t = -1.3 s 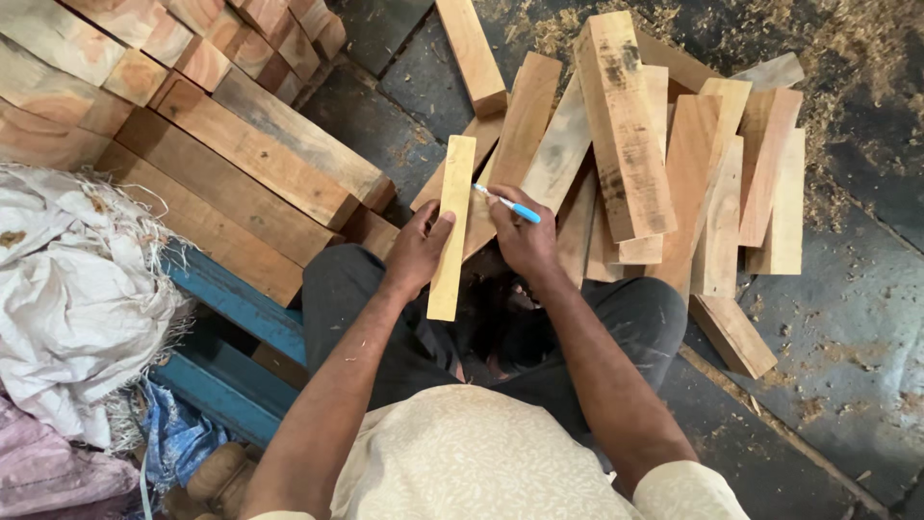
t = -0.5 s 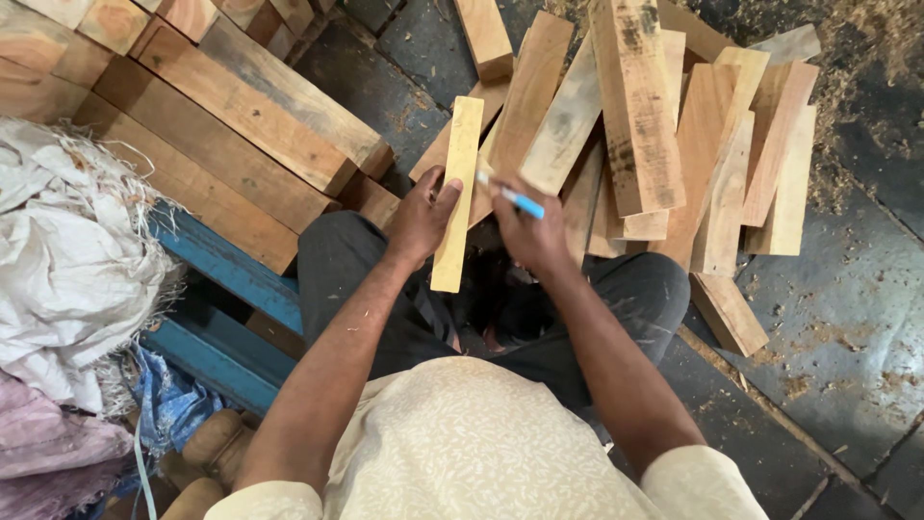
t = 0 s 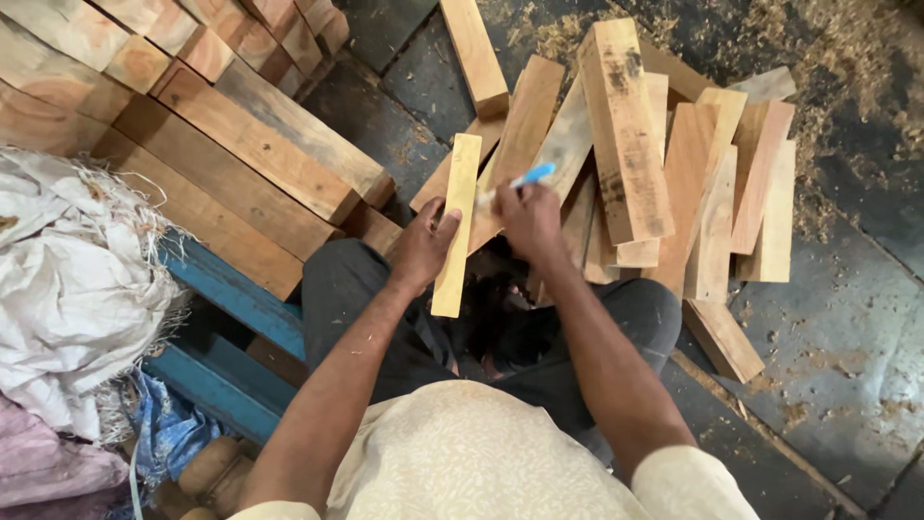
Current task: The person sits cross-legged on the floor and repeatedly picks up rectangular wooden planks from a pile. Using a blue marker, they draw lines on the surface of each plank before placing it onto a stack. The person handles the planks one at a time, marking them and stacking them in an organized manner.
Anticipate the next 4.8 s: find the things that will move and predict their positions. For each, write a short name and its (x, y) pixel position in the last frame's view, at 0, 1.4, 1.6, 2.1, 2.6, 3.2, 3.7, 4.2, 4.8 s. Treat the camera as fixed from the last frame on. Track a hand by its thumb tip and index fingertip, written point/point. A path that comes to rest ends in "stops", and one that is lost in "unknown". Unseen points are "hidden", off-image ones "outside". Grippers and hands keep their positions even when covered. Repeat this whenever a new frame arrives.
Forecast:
thin yellow wooden straightedge: (456, 225) (460, 224) (462, 223) (460, 223) (461, 219) (461, 218) (415, 213) (337, 247) (329, 230)
blue and white marker pen: (520, 182) (539, 200) (525, 196) (517, 196) (516, 195) (516, 246) (499, 209) (763, 113) (824, 229)
grey-stained wooden block: (481, 228) (481, 228) (481, 228) (481, 228) (481, 228) (481, 228) (476, 221) (601, 161) (745, 176)
left hand: (459, 213)/(450, 201) (459, 211)/(460, 205) (460, 210)/(456, 203) (459, 211)/(453, 201) (460, 206)/(453, 197) (461, 207)/(460, 203) (403, 202)/(415, 204) (316, 235)/(332, 234) (315, 226)/(328, 222)
right hand: (500, 187)/(500, 199) (527, 195)/(520, 183) (514, 194)/(510, 184) (503, 195)/(500, 183) (501, 196)/(497, 183) (499, 247)/(496, 242) (456, 261)/(498, 195) (678, 160)/(752, 109) (750, 207)/(817, 219)

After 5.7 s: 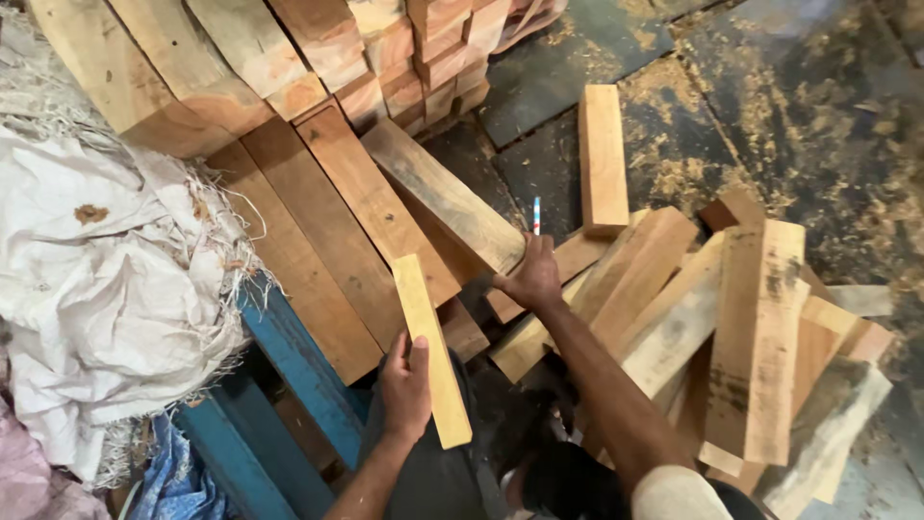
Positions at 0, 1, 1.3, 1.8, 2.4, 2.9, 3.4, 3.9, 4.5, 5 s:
thin yellow wooden straightedge: (432, 351) (488, 399) (551, 425) (577, 430) (578, 433) (575, 426) (576, 429) (573, 426) (558, 420) (511, 406)
blue and white marker pen: (537, 221) (615, 384) (643, 404) (711, 436) (650, 422) (648, 435) (647, 440) (630, 466) outside (633, 403)
tan wooden block with a greyish face: (443, 198) (562, 436) (586, 417) (589, 415) (589, 415) (589, 415) (589, 415) (589, 415) (589, 415) (565, 406)
left hand: (423, 339)/(425, 326) (483, 395)/(489, 375) (553, 421)/(555, 401) (584, 426)/(579, 405) (585, 427)/(586, 405) (583, 422)/(582, 393) (585, 422)/(582, 402) (584, 421)/(576, 398) (560, 410)/(566, 401) (509, 395)/(518, 392)
right hand: (494, 279)/(527, 234) (550, 435)/(596, 382) (588, 432)/(615, 403) (659, 464)/(710, 408) (644, 423)/(636, 399) (638, 435)/(632, 411) (635, 437)/(629, 417) (618, 463)/(607, 460) outside/(601, 502) (555, 429)/(618, 393)

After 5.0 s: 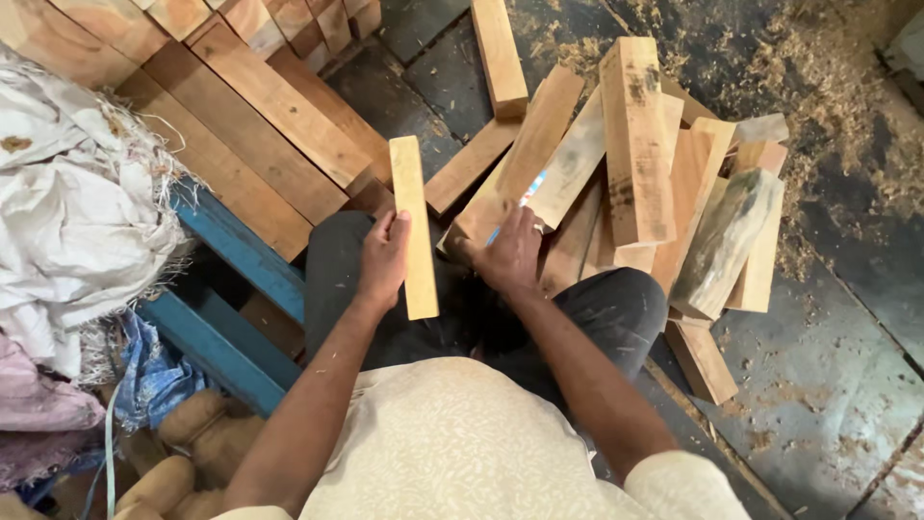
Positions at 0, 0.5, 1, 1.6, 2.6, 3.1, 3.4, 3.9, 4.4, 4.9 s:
thin yellow wooden straightedge: (413, 227) (472, 224) (478, 226) (478, 224) (476, 224) (473, 222) (436, 209) (335, 240) (380, 203) (451, 209)
blue and white marker pen: (518, 205) (545, 215) (542, 206) (536, 207) (516, 293) (522, 211) (478, 319) (445, 206) (520, 213) (499, 224)
tan wooden block with a greyish face: (474, 235) (494, 224) (494, 224) (494, 224) (494, 224) (494, 224) (494, 224) (498, 241) (479, 213) (478, 211)
left hand: (405, 213)/(419, 218) (470, 210)/(474, 208) (478, 211)/(480, 204) (479, 209)/(483, 206) (477, 210)/(475, 202) (475, 206)/(475, 199) (427, 195)/(442, 202) (319, 226)/(337, 225) (363, 190)/(379, 184) (445, 198)/(450, 197)
right hand: (463, 247)/(506, 202) (513, 249)/(542, 203) (533, 203)/(529, 193) (525, 204)/(520, 196) (501, 295)/(499, 289) (509, 210)/(510, 206) (481, 344)/(466, 320) (449, 241)/(446, 218) (459, 247)/(501, 212) (459, 228)/(486, 222)

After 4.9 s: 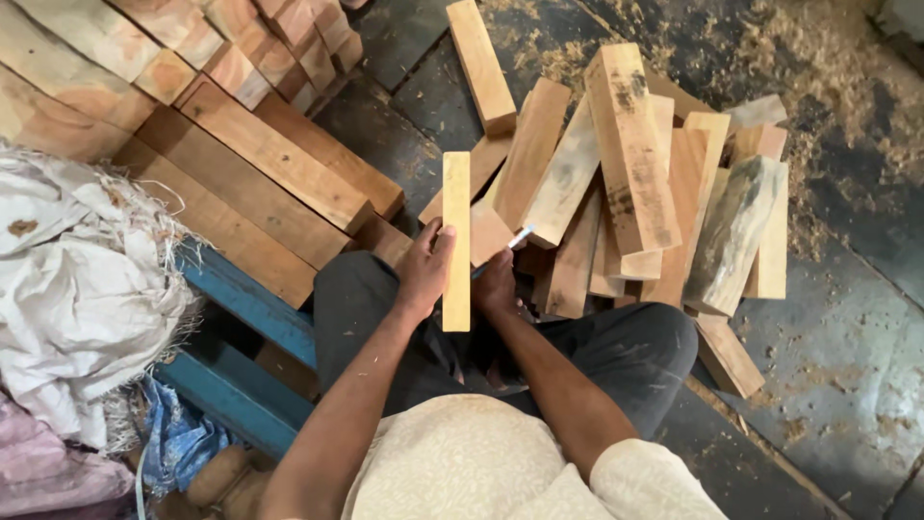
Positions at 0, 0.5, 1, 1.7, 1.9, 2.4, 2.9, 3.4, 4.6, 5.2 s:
thin yellow wooden straightedge: (456, 241) (469, 245) (468, 246) (467, 240) (468, 239) (469, 243) (408, 239) (448, 253) (472, 245) (471, 246)
blue and white marker pen: (508, 246) (559, 232) (531, 226) (525, 222) (522, 229) (517, 232) (466, 225) (516, 238) (538, 229) (532, 230)
tan wooden block with a greyish face: (485, 235) (493, 244) (493, 244) (493, 244) (493, 244) (493, 244) (459, 256) (495, 246) stops
left hand: (449, 232)/(454, 228) (467, 233)/(470, 230) (469, 232)/(470, 226) (469, 229)/(467, 223) (469, 230)/(464, 222) (470, 231)/(466, 224) (397, 227)/(409, 224) (439, 241)/(450, 242) (475, 234)/(469, 221) (476, 233)/(468, 218)
right hand: (468, 253)/(495, 244) (550, 226)/(540, 217) (517, 222)/(512, 211) (511, 220)/(506, 209) (508, 232)/(507, 220) (504, 236)/(506, 246) (477, 257)/(455, 216) (483, 278)/(509, 218) (527, 226)/(522, 216) (516, 227)/(516, 215)

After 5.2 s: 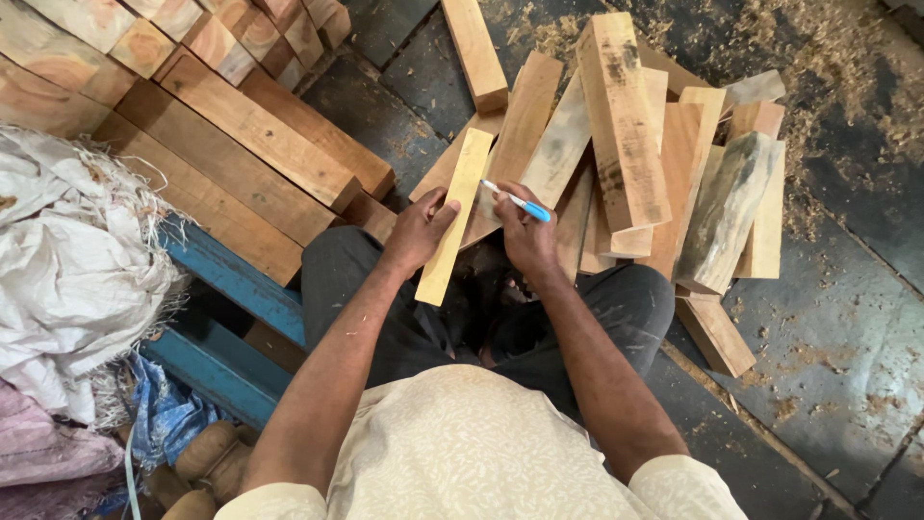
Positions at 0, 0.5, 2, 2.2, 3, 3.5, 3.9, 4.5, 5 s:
thin yellow wooden straightedge: (453, 217) (455, 215) (382, 220) (358, 245) (334, 231) (347, 230) (353, 237) (353, 228) (343, 220)
blue and white marker pen: (515, 201) (516, 200) (495, 182) (533, 172) (803, 173) (425, 174) (423, 156) (420, 91) (486, 133)
tan wooden block with a greyish face: (481, 217) (481, 217) (471, 238) (489, 222) (756, 170) (794, 154) stops
orange-brown wooden block: (316, 130) (316, 130) (316, 130) (316, 130) (316, 130) (316, 130) (316, 113) (338, 97) (427, 187)
left hand: (458, 203)/(451, 190) (457, 203)/(450, 190) (370, 207)/(377, 199) (348, 230)/(361, 231) (318, 225)/(332, 219) (333, 221)/(339, 218) (338, 227)/(344, 220) (339, 216)/(341, 221) (330, 212)/(336, 208)
right hand: (499, 197)/(499, 185) (499, 195)/(498, 185) (446, 222)/(498, 171) (485, 202)/(531, 169) (754, 170)/(801, 162) (404, 166)/(412, 180) (386, 165)/(423, 151) (388, 134)/(406, 92) (456, 192)/(470, 133)

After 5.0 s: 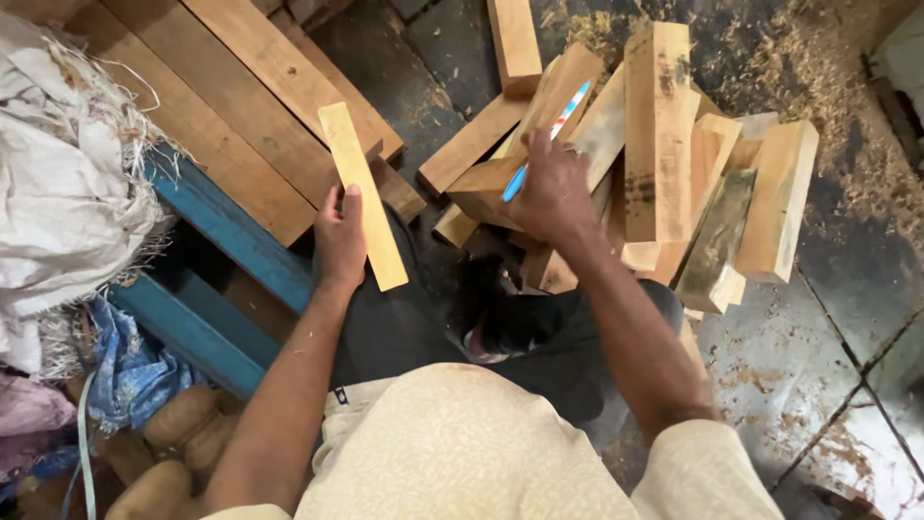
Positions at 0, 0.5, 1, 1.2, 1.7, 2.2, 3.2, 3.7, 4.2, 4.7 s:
thin yellow wooden straightedge: (362, 196) (417, 224) (469, 241) (481, 233) (500, 233) (507, 232) stops
blue and white marker pen: (546, 142) (512, 197) (569, 217) (539, 213) (564, 220) (578, 240) (571, 233) (567, 235) (552, 269) (545, 308)
orange-brown wooden block: (498, 198) (492, 254) (522, 249) (520, 240) (535, 237) stops
left hand: (352, 188)/(354, 182) (410, 215)/(415, 201) (466, 231)/(470, 218) (482, 225)/(483, 216) (506, 224)/(501, 211) (512, 220)/(510, 212) (514, 217)/(511, 207) (515, 218)/(508, 207) (515, 221)/(510, 213) (512, 219)/(507, 205)
right hand: (499, 195)/(528, 138) (468, 245)/(500, 186) (528, 240)/(548, 210) (512, 229)/(529, 205) (582, 216)/(558, 205) (572, 232)/(564, 218) (559, 225)/(556, 213) (556, 228)/(556, 214) (539, 266)/(532, 271) (528, 305)/(528, 293)

